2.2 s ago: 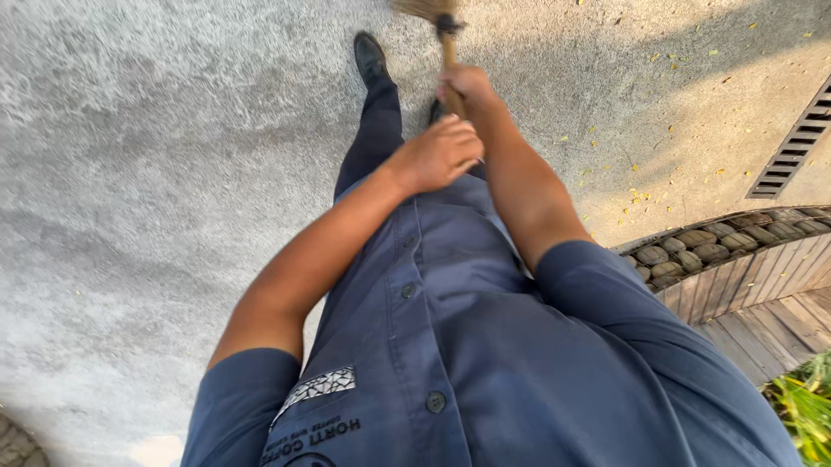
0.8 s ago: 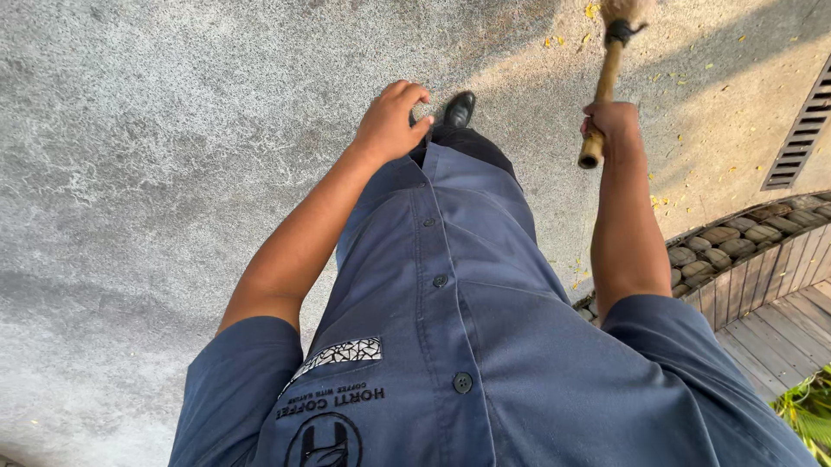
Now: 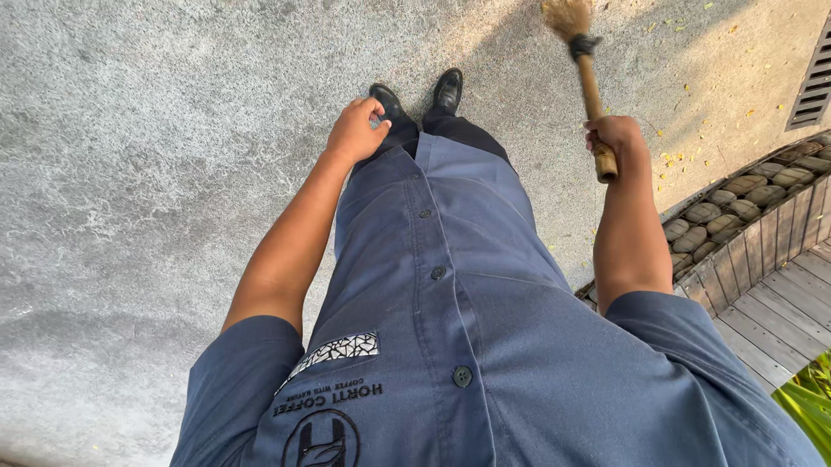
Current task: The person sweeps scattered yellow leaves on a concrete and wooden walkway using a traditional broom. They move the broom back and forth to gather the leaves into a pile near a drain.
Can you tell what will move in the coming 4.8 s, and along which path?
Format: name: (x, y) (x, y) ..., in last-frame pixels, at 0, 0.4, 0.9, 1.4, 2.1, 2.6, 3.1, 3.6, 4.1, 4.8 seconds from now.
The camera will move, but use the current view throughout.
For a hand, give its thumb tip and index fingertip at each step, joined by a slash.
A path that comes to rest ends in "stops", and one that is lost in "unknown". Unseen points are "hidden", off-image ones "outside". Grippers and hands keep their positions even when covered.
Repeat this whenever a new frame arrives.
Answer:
straw broom with bamboo handle: (587, 75) (519, 28) outside outside outside outside outside outside outside outside
left hand: (389, 125)/(379, 115) (391, 120)/(381, 107) (377, 60)/(365, 50) outside outside outside outside outside outside outside
right hand: (584, 128)/(589, 136) (532, 85)/(533, 84) outside outside outside outside outside outside outside outside

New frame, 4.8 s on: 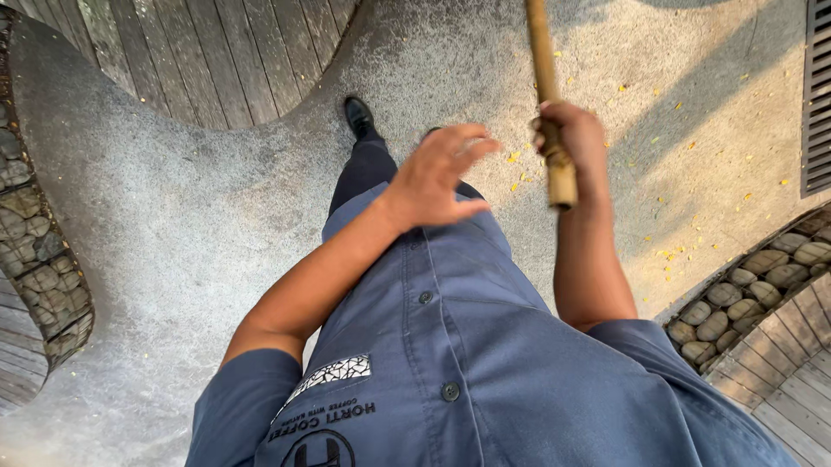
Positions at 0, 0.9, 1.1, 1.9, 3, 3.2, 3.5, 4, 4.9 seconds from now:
straw broom with bamboo handle: (544, 67) outside outside outside outside hidden outside outside outside
left hand: (485, 208)/(497, 146) outside outside outside unknown
right hand: (549, 105)/(542, 110) outside outside outside outside outside outside outside outside

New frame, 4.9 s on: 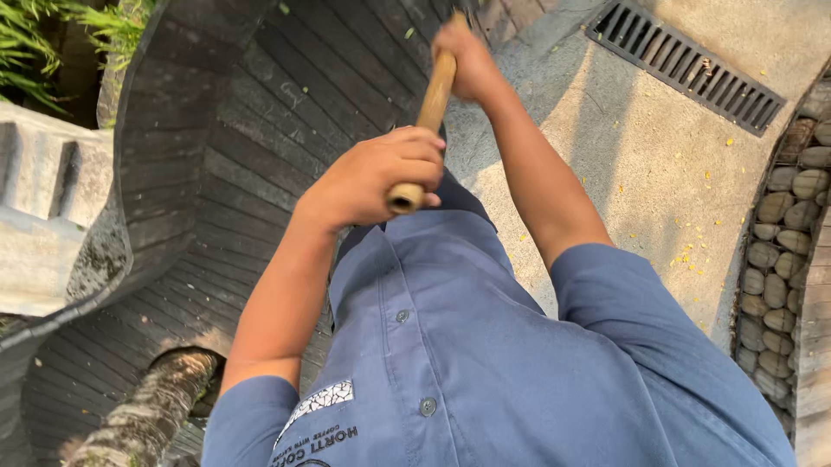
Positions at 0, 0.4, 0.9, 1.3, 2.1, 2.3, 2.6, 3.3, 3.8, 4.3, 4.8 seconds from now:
straw broom with bamboo handle: (443, 75) (485, 27) (519, 50) outside (527, 78) (502, 128) (493, 251) (426, 298) (407, 313) (535, 227) (438, 283)
left hand: (439, 218)/(429, 199) (512, 220)/(488, 188) (489, 71)/(464, 58) (557, 25)/outside (486, 242)/(485, 227) (473, 230)/(466, 213) (443, 338)/(437, 320) (476, 407)/(477, 386) (446, 412)/(441, 395) (422, 404)/(416, 390) (429, 399)/(424, 385)
right hand: (438, 68)/(440, 60) (453, 70)/(459, 51) (507, 98)/(506, 89) unknown

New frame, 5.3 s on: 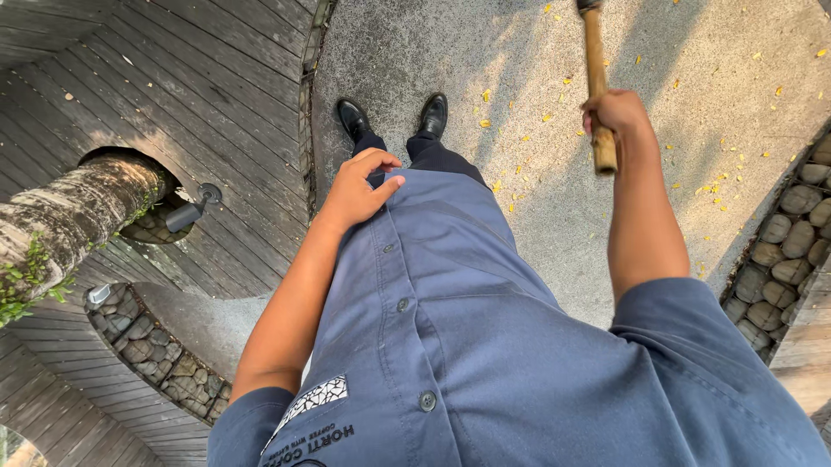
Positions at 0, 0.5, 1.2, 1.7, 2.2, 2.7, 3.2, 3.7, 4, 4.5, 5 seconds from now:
straw broom with bamboo handle: (595, 54) (517, 18) (493, 75) (629, 124) (468, 239) (443, 165) (381, 211) outside (538, 17) (391, 106) (523, 34)
left hand: (401, 182)/(396, 165) (390, 194)/(384, 179) (413, 173)/(411, 156) (434, 128)/(438, 112) (425, 22)/(424, 23) (443, 69)/(432, 72) outside outside outside outside outside
right hand: (581, 108)/(582, 106) (518, 38)/(523, 43) (531, 133)/(527, 129) (607, 137)/(604, 140) (444, 226)/(443, 223) (403, 158)/(398, 161) (340, 186)/(335, 186) outside outside (388, 75)/(385, 77) outside/(479, 7)

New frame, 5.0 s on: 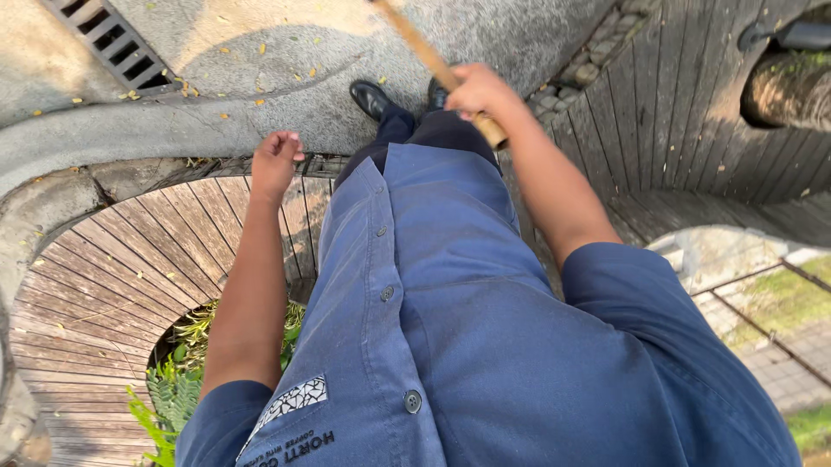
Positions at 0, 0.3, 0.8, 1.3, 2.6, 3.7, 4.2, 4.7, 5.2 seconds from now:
straw broom with bamboo handle: (418, 44) outside outside outside outside outside outside outside hidden
left hand: (296, 138)/(299, 140) (310, 172)/(312, 175) (303, 114)/(303, 120) (317, 3)/(316, 12) outside outside outside outside outside
right hand: (449, 108)/(447, 87) (517, 8)/(522, 4) (441, 24)/(431, 20) outside outside outside outside outside unknown

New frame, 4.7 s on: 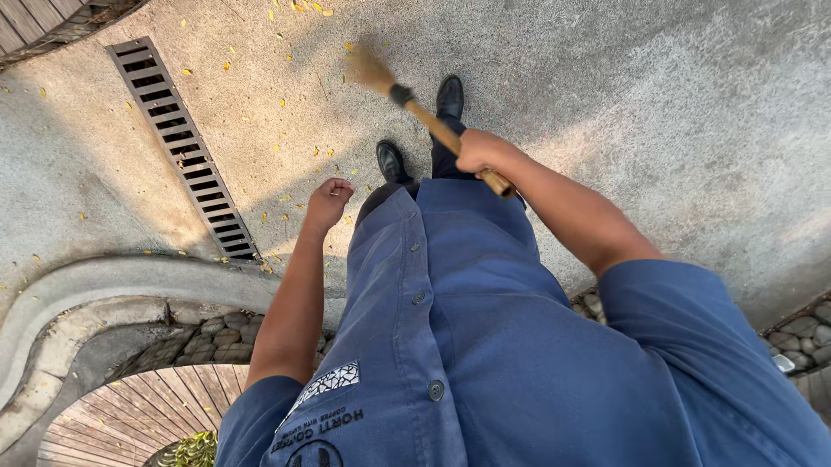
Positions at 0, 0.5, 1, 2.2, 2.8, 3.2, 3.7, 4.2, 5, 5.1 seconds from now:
straw broom with bamboo handle: (421, 114) outside outside outside outside outside outside outside outside outside
left hand: (351, 188)/(349, 188) (372, 134)/(370, 135) (393, 29)/(388, 25) outside outside outside outside outside (379, 48)/(371, 59) (375, 74)/(367, 84)
right hand: (466, 165)/(470, 161) (590, 55)/(594, 42) outside outside outside outside outside outside outside outside

